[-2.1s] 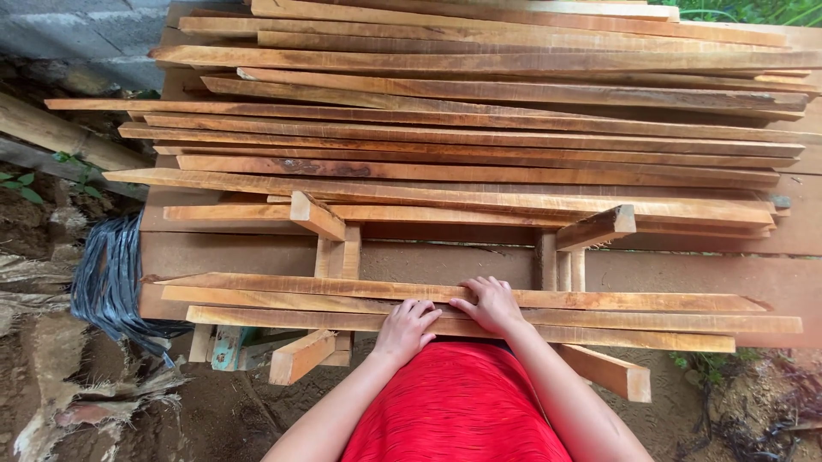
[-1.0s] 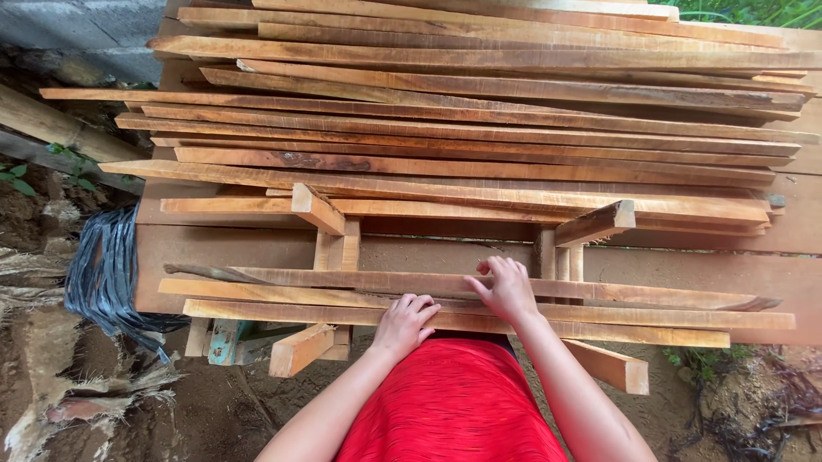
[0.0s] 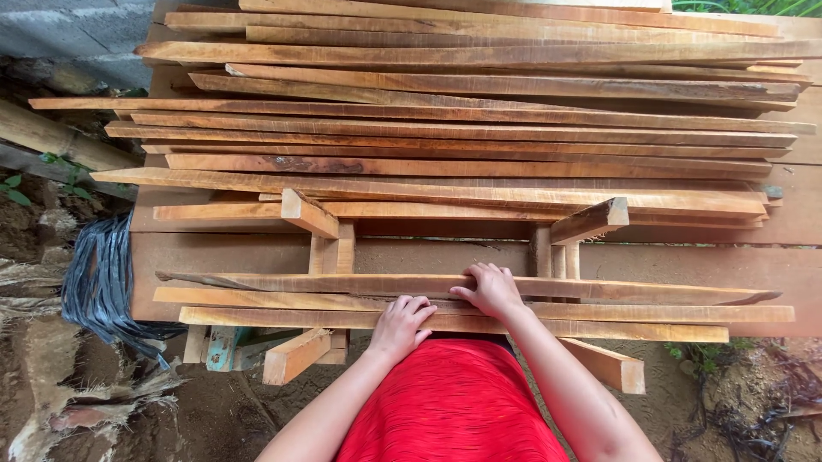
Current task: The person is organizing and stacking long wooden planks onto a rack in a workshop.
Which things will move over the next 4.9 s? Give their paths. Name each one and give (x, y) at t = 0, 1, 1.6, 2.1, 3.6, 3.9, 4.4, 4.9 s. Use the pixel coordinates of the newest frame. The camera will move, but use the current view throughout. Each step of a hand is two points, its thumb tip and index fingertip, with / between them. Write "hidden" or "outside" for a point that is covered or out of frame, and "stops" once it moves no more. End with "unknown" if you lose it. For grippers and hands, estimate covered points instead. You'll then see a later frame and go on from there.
long straight wooden plank: (480, 56) (480, 56) (480, 56) (480, 56) (478, 40) (472, 49) (458, 174) (470, 245)
left hand: (429, 332)/(432, 308) (439, 321)/(429, 311) (419, 124)/(405, 110) (402, 83)/(383, 57) (406, 75)/(390, 40) (389, 70)/(383, 56) (401, 186)/(382, 167) (396, 256)/(387, 237)
right hand: (451, 291)/(468, 275) (442, 292)/(461, 289) (492, 125)/(505, 115) (495, 81)/(523, 43) (501, 71)/(523, 42) (515, 73)/(535, 58) (558, 188)/(581, 178) (497, 259)/(512, 237)

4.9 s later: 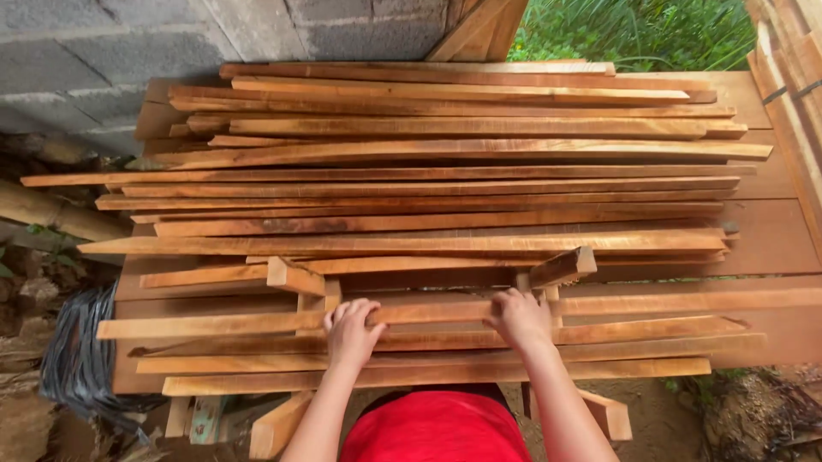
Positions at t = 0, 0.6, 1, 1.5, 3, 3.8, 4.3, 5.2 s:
wooden plank with pointed ends: (443, 340) (443, 340) (454, 343) (454, 340) (431, 299) (468, 301) (451, 301) (451, 301)
long straight wooden plank: (456, 311) (455, 296) (454, 297) (454, 297) (451, 309) (460, 341) (453, 340) (455, 332)
left hand: (384, 325)/(376, 306) (422, 383)/(415, 346) (417, 386)/(414, 350) (417, 386)/(417, 356) (438, 308)/(431, 293) (437, 386)/(433, 348) (432, 389)/(434, 359) (428, 385)/(429, 361)
right hand: (483, 322)/(495, 298) (449, 306)/(450, 284) (434, 328)/(439, 317) (427, 355)/(445, 329) (432, 313)/(442, 287) (429, 317)/(441, 294) (429, 340)/(433, 327) (441, 339)/(456, 328)

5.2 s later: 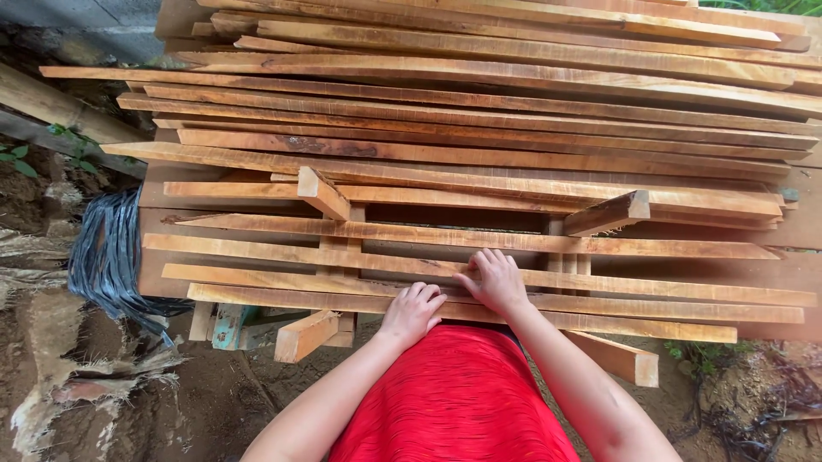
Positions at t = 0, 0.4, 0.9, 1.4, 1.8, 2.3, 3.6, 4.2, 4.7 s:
wooden plank with pointed ends: (470, 237) (470, 237) (470, 237) (470, 237) (470, 237) (476, 239) (480, 261) (471, 256) (411, 241)
long straight wooden plank: (473, 271) (474, 280) (477, 279) (478, 279) (478, 279) (481, 282) (481, 282) (481, 282) (475, 239)
shorter yellowish wooden plank: (460, 312) (460, 312) (460, 312) (460, 312) (460, 312) (460, 312) (460, 312) (460, 312) (460, 267)
long wooden plank with bark edge: (480, 296) (480, 296) (480, 296) (480, 296) (480, 296) (480, 296) (480, 296) (480, 296) (479, 253)
left hand: (438, 320)/(442, 297) (437, 320)/(441, 297) (437, 320)/(441, 296) (438, 321)/(440, 297) (438, 322)/(441, 298) (438, 321)/(441, 298) (436, 322)/(440, 297) (437, 321)/(440, 296) (442, 276)/(444, 253)
right hand: (457, 276)/(474, 268) (455, 282)/(469, 270) (452, 288)/(466, 267) (452, 288)/(467, 267) (452, 288)/(466, 267) (467, 256)/(473, 227) (460, 265)/(474, 250) (465, 263)/(472, 248) (474, 256)/(476, 234)

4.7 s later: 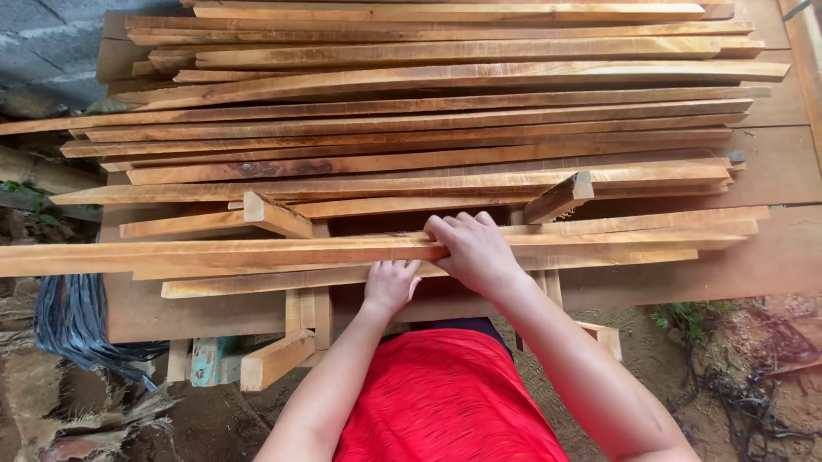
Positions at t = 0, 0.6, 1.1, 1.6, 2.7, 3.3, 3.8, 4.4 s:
wooden plank with pointed ends: (372, 250) (433, 304) (426, 307) (422, 311) (422, 313) (419, 311) (421, 312) (425, 306)
shorter yellowish wooden plank: (430, 269) (432, 272) (432, 272) (432, 272) (432, 272) (432, 272) (430, 269) (453, 263)
left hand: (418, 280)/(417, 258) (408, 322)/(400, 293) (393, 321)/(384, 299) (390, 326)/(377, 305) (402, 326)/(386, 312) (402, 310)/(396, 304) (397, 310)/(380, 265) (414, 322)/(414, 311)
right hand: (436, 257)/(435, 235) (417, 304)/(426, 290) (444, 318)/(458, 294) (452, 323)/(468, 303) (444, 319)/(465, 302) (448, 295)/(458, 287) (443, 278)/(449, 258) (445, 275)/(450, 253)

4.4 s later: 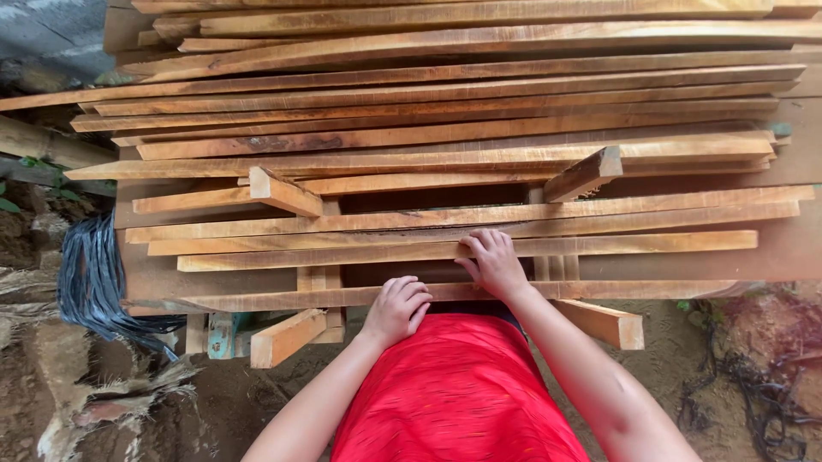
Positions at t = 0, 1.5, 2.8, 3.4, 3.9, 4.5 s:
shorter yellowish wooden plank: (467, 249) (442, 218) stops
long wooden plank with bark edge: (470, 232) (471, 262) (461, 275) (462, 277) (453, 277) (468, 277)
left hand: (425, 307)/(425, 296) (420, 279)/(410, 254) (420, 302)/(401, 265) (422, 306)/(402, 259) (421, 306)/(402, 263) (433, 307)/(427, 266)
right hand: (458, 260)/(464, 238) (465, 270)/(481, 250) (447, 279)/(467, 269) (434, 286)/(465, 281) (424, 284)/(456, 279) (450, 298)/(478, 279)

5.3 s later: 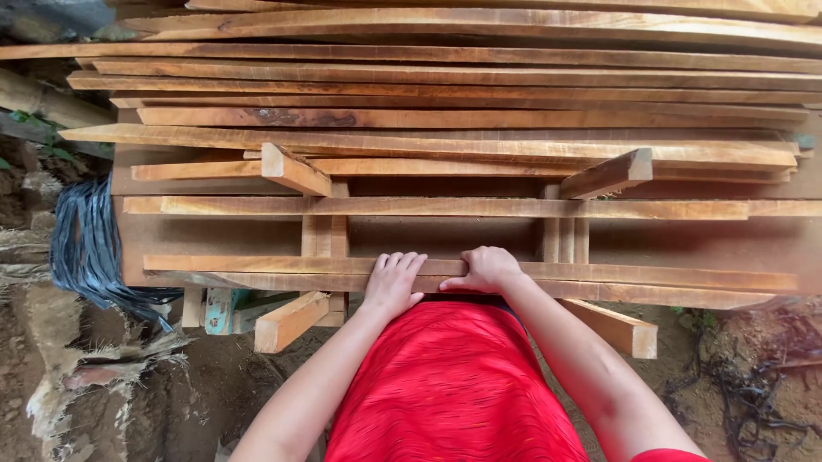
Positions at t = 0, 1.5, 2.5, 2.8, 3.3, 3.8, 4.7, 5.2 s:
shorter yellowish wooden plank: (453, 207) (459, 243) (466, 252) (468, 252) (484, 228) (466, 210) stops
left hand: (420, 296)/(421, 255) (422, 296)/(424, 263) (422, 297)/(424, 265) (422, 296)/(424, 265) (422, 296)/(424, 265) (432, 281)/(426, 262) (409, 94)/(400, 59) (419, 60)/(408, 45)
right hand: (441, 291)/(470, 269) (457, 253)/(461, 231) (452, 261)/(467, 243) (451, 258)/(462, 242) (451, 242)/(460, 217) (452, 223)/(455, 197) (499, 86)/(530, 58) (510, 53)/(536, 27)

